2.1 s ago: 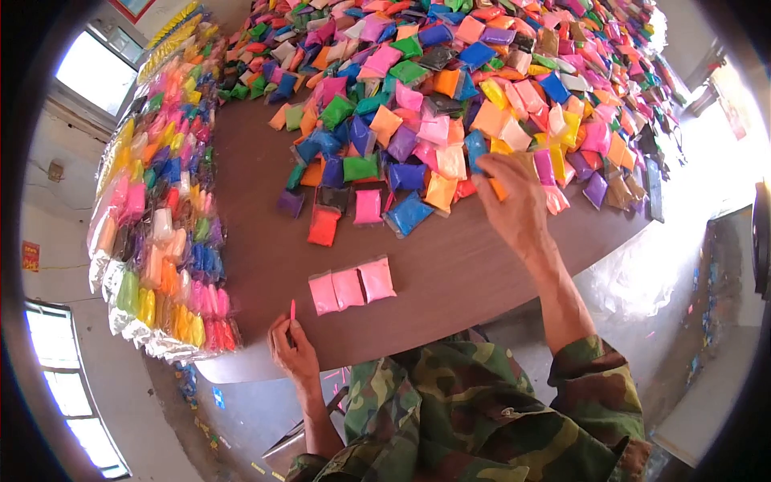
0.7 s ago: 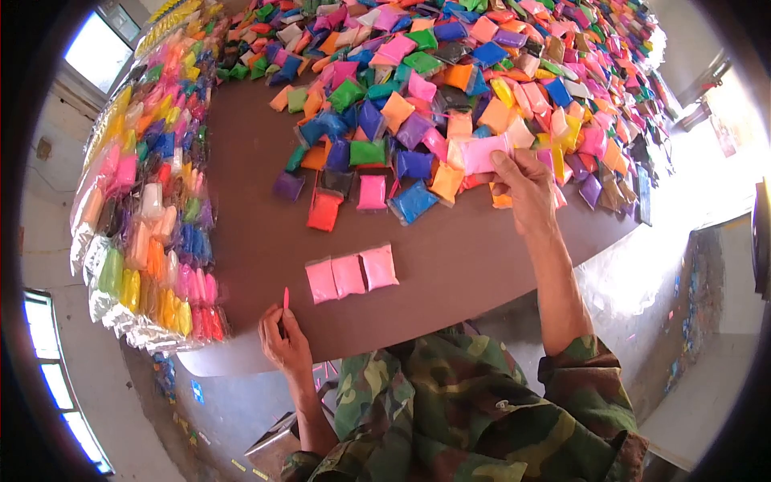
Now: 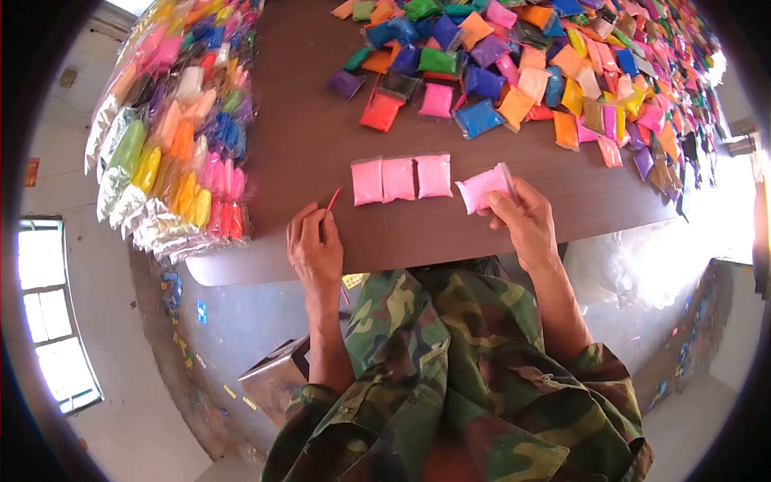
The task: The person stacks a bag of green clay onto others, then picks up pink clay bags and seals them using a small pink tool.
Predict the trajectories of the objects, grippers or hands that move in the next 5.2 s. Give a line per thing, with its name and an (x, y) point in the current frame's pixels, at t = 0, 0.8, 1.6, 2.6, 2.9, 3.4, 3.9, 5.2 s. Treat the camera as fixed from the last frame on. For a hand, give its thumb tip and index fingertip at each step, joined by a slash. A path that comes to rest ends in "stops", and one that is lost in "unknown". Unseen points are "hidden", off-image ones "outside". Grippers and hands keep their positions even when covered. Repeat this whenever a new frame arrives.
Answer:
light pink clay bag: (484, 188) (450, 235) (454, 232) (445, 237) (449, 226) (443, 224) (441, 231) (435, 213)
left hand: (326, 216)/(322, 212) (440, 241)/(432, 233) (448, 238)/(445, 235) (441, 240)/(438, 237) (439, 238)/(437, 238) (431, 225)/(431, 226) (432, 232)/(428, 229) (439, 226)/(433, 223)
right hand: (492, 195)/(485, 191) (451, 230)/(450, 219) (458, 228)/(459, 221) (449, 231)/(444, 226) (456, 221)/(449, 216) (450, 228)/(446, 224) (459, 232)/(452, 230) (451, 212)/(452, 221)

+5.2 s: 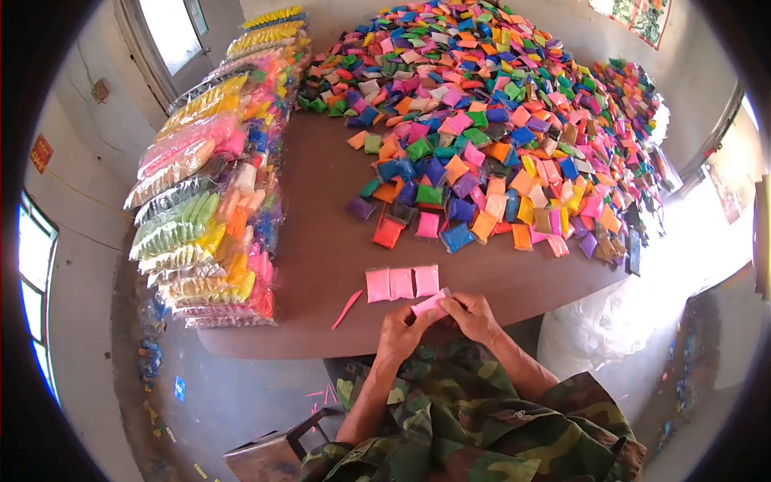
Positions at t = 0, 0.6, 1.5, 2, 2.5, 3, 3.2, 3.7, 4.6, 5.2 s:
light pink clay bag: (430, 305) (429, 306) (436, 306) (438, 299) (440, 303) (442, 309) (442, 308) (443, 310) (448, 303) (451, 305)
left hand: (433, 313)/(428, 313) (430, 312)/(429, 309) (427, 314)/(425, 314) (433, 312)/(428, 305) (439, 307)/(434, 307) (440, 300)/(435, 302) (438, 298)/(433, 300) (442, 301)/(439, 304) (446, 314)/(442, 318) (451, 316)/(447, 313)
right hand: (442, 303)/(442, 310) (437, 310)/(440, 311) (442, 310)/(440, 303) (447, 300)/(445, 295) (446, 302)/(442, 297) (441, 309)/(438, 303) (443, 309)/(437, 303) (451, 303)/(447, 303) (461, 289)/(455, 292) (453, 306)/(447, 304)

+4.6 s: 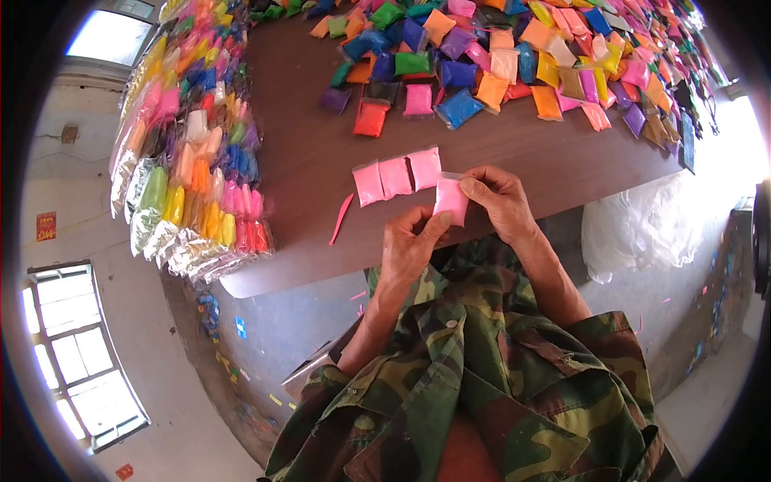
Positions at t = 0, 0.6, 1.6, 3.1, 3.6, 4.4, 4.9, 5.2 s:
light pink clay bag: (451, 199) (453, 203) (505, 173) (511, 176) stops
small pink plastic tool: (341, 218) (341, 218) (328, 203) (494, 152) (505, 166) (495, 158) (495, 156) (491, 145)
left hand: (448, 215)/(447, 218) (454, 217)/(453, 212) (329, 219)/(328, 216) (489, 164)/(488, 165) (497, 174)/(496, 174) (488, 170)/(488, 168) (485, 169)/(487, 165) (484, 155)/(485, 152)
right hand: (465, 181)/(459, 184) (454, 206)/(448, 203) (505, 202)/(510, 175) (510, 196)/(518, 186) stops

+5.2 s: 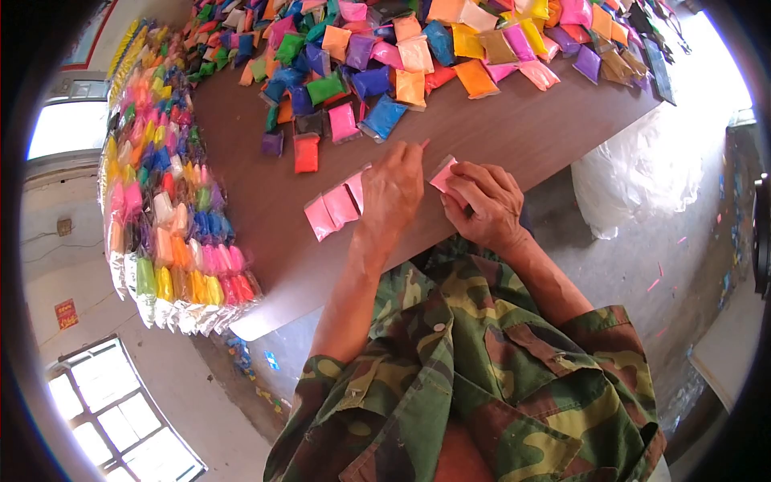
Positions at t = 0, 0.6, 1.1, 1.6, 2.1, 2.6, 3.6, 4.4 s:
small pink plastic tool: (424, 146) (437, 168) (432, 151) (400, 132) (443, 179) (449, 161) (447, 181) (432, 179)
left hand: (416, 160)/(415, 157) (429, 167)/(425, 166) (423, 156)/(419, 157) (393, 138)/(387, 138) (435, 183)/(431, 180) (440, 166)/(435, 165) (437, 182)/(432, 183) (426, 188)/(421, 195)
right hand: (452, 196)/(455, 184) (452, 199)/(454, 182) (452, 197)/(455, 184) (456, 198)/(457, 184) (465, 205)/(463, 198) (463, 204)/(462, 197) (458, 200)/(462, 191) (458, 190)/(458, 178)

